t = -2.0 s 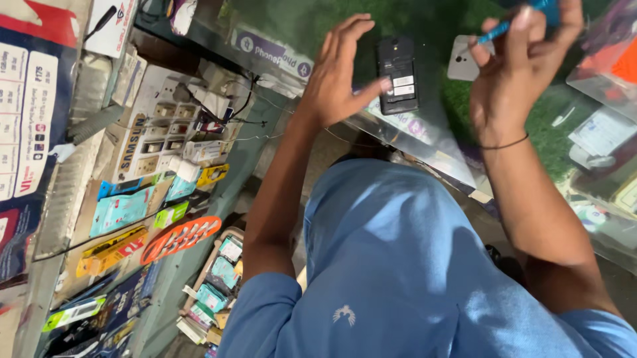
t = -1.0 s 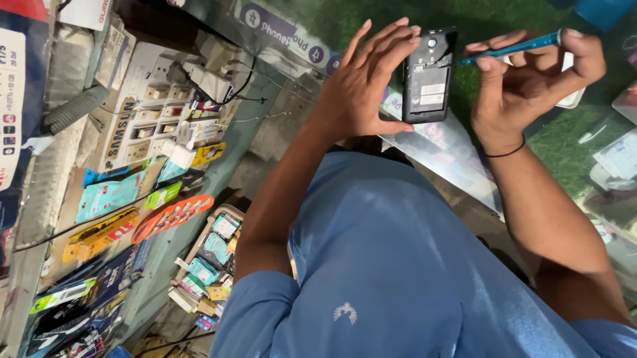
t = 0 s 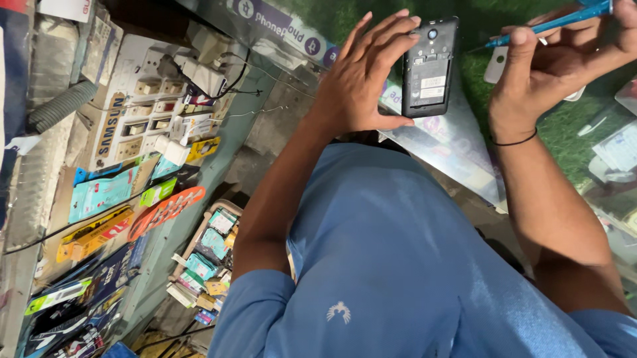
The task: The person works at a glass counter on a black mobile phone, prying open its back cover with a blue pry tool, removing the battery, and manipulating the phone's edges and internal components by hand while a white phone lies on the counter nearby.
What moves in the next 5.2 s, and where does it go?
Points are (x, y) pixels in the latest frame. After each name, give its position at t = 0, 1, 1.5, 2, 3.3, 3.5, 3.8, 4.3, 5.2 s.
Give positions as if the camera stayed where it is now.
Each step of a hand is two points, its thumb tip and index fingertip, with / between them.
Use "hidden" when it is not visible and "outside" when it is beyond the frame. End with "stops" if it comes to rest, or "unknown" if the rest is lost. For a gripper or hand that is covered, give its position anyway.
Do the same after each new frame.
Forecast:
black mobile phone: (430, 69) (424, 68) (423, 68) (418, 68) (424, 69) (424, 66) (425, 73) (425, 80) (432, 90)
blue screwdriver-like pry tool: (547, 26) (436, 95) (414, 125) (405, 125) (413, 115) (412, 117) (412, 116) (420, 112) (420, 131)
left hand: (412, 122)/(412, 41) (410, 120)/(408, 29) (409, 119)/(407, 24) (405, 115)/(400, 25) (413, 120)/(406, 26) (413, 122)/(404, 31) (409, 118)/(405, 33) (401, 142)/(393, 73) (411, 135)/(401, 108)
right hand: (515, 31)/(614, 18) (417, 113)/(456, 84) (405, 127)/(413, 125) (393, 131)/(407, 124) (402, 124)/(419, 110) (407, 132)/(419, 115) (407, 124)/(417, 111) (414, 127)/(430, 108) (409, 143)/(431, 125)

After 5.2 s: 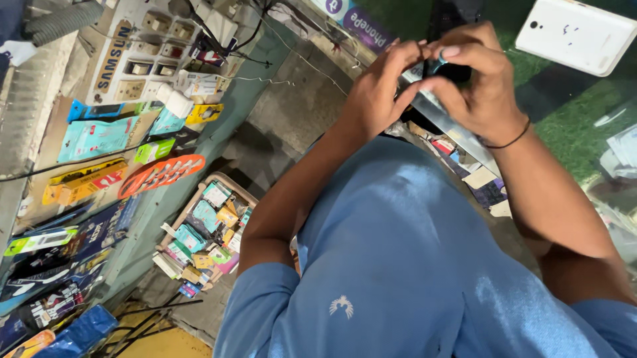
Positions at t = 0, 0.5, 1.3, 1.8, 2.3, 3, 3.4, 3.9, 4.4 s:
black mobile phone: (454, 24) (459, 25) (467, 23) (476, 6) (492, 8) (495, 25) stops
blue screwdriver-like pry tool: (438, 62) (456, 58) (448, 67) hidden hidden hidden hidden hidden hidden
left hand: (423, 81)/(418, 45) (428, 83)/(435, 66) (437, 86)/(438, 56) (449, 82)/(450, 41) (464, 77)/(462, 54) (469, 83)/(470, 70) (463, 77)/(465, 70) stops
right hand: (423, 79)/(452, 49) (436, 69)/(472, 43) (434, 84)/(465, 57) (447, 77)/(468, 47) (484, 60)/(510, 37) unknown

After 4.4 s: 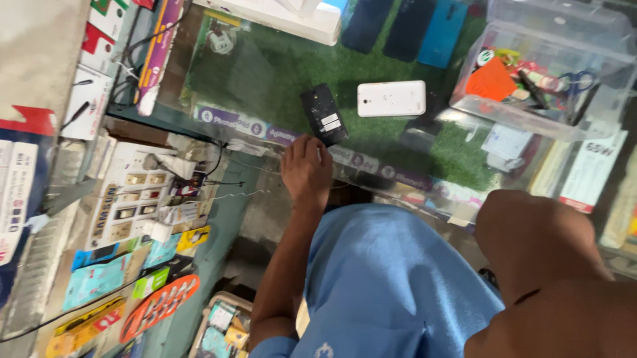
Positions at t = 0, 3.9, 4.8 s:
right hand: outside outside/(576, 338) (358, 115)/(359, 101)

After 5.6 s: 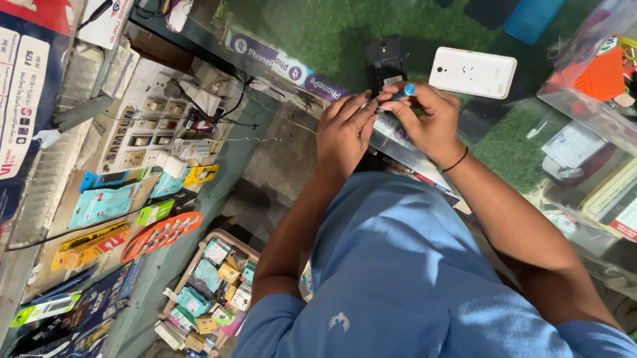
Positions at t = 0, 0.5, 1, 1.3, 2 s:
blue screwdriver-like pry tool: (403, 92) (404, 93) (410, 79) (399, 44) (409, 16)
left hand: (375, 116)/(374, 101) (377, 114)/(376, 98) (378, 113)/(377, 96) (379, 119)/(375, 104) (366, 104)/(358, 86)
right hand: (389, 101)/(391, 90) (388, 100)/(392, 89) (397, 86)/(393, 64) (385, 105)/(394, 31) (376, 64)/(392, 32)

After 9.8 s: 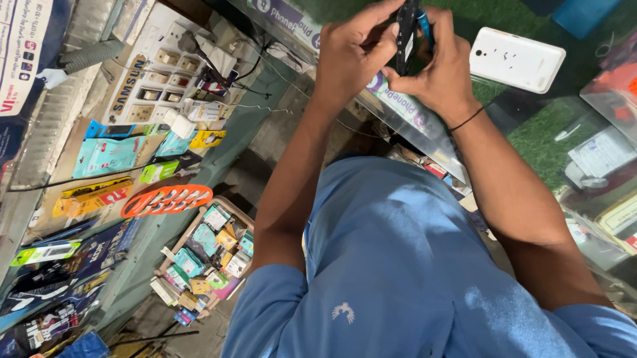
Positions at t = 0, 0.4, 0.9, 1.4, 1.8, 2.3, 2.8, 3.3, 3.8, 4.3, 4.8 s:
black mobile phone: (405, 35) (402, 42) (400, 47) (400, 53) (405, 55) (411, 48) (404, 47) (389, 36) (379, 75) (400, 141) (413, 153)
blue screwdriver-like pry tool: (425, 26) (422, 33) (418, 41) (418, 48) (425, 49) (425, 46) (416, 45) (415, 31) (515, 54) (514, 135) (515, 168)
left hand: (396, 28)/outside (386, 26)/(398, 8) (375, 47)/(377, 12) (387, 50)/(389, 29) (390, 54)/(395, 40) (401, 51)/(397, 32) (392, 46)/(393, 38) (347, 29)/(395, 18) (328, 44)/(411, 51) (348, 107)/(438, 138) (370, 164)/(433, 127)
right hand: (385, 70)/(423, 26) (379, 76)/(419, 28) (379, 79)/(415, 30) (378, 91)/(421, 28) (383, 87)/(426, 26) (382, 69)/(428, 24) (381, 76)/(421, 21) (368, 73)/(410, 12) (480, 31)/(464, 41) (475, 118)/(461, 115) (481, 142)/(473, 132)

